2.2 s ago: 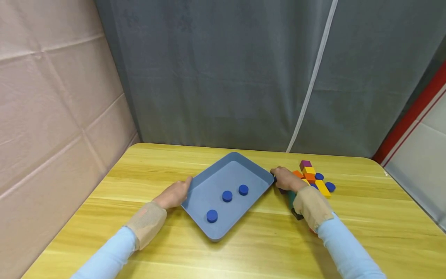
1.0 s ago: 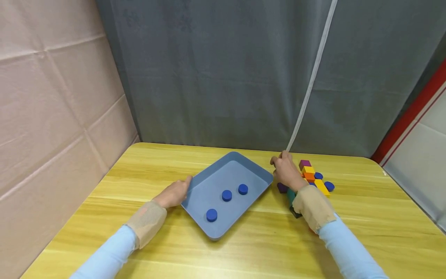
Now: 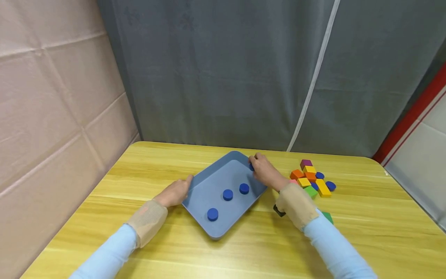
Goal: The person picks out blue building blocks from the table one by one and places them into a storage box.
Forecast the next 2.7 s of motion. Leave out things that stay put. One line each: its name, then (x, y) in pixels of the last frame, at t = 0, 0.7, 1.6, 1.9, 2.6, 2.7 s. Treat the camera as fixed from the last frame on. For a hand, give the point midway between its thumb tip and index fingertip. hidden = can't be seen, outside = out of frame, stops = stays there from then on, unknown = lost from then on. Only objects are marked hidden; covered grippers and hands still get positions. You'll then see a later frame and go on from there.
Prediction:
blue round block: (252, 166) (242, 174) (240, 180) stops
right hand: (252, 167) (241, 175) (241, 179) (243, 179) (247, 175) (249, 176)

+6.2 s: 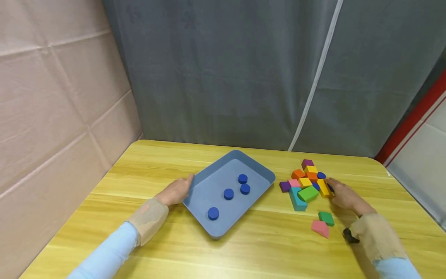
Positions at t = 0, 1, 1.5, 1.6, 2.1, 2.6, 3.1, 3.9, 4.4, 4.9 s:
blue round block: (330, 188) (334, 193) (334, 195) (334, 196) (330, 193) (325, 190) (321, 187) (296, 177) (278, 176) (263, 173)
right hand: (332, 192) (336, 198) (337, 202) stops

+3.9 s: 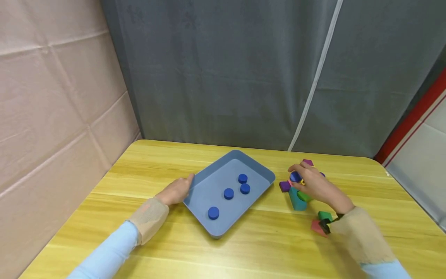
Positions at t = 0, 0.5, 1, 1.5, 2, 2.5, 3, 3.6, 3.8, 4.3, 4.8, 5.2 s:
blue round block: (295, 177) (278, 175) (263, 173) (252, 179) (244, 186) (238, 195) (235, 200) (234, 205) stops
right hand: (292, 180) (275, 178) (260, 176) (250, 182) (242, 190) (235, 197) (232, 203) (231, 207) (231, 208) (230, 207) (231, 203) (234, 197)

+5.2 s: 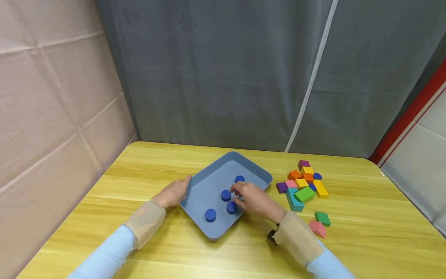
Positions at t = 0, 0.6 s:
right hand: (231, 199) (247, 184)

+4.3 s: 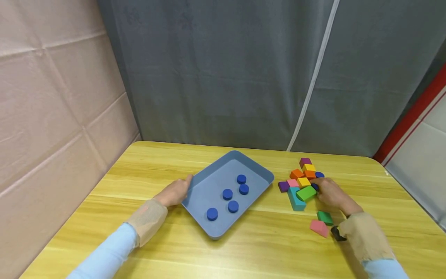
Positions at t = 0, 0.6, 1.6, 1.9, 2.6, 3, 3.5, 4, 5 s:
blue round block: (315, 187) (315, 191) (315, 193) (316, 192) (316, 187) (309, 185) (300, 183) (286, 181) (257, 179)
right hand: (316, 190) (316, 194) (316, 196) (317, 197) (315, 193) (307, 189) (296, 187) (282, 185) (253, 182)

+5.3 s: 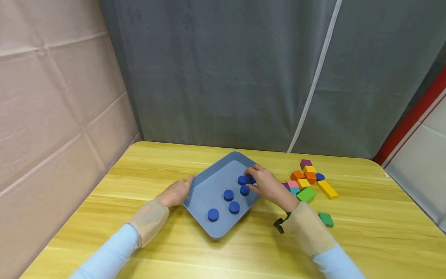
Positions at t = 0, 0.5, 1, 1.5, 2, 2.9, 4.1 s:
blue round block: (249, 179) (242, 180) (239, 176) (233, 178) (230, 181) (230, 185) (232, 186)
right hand: (246, 183) (240, 182) (236, 178) (232, 181) (229, 182) (230, 188) (238, 178)

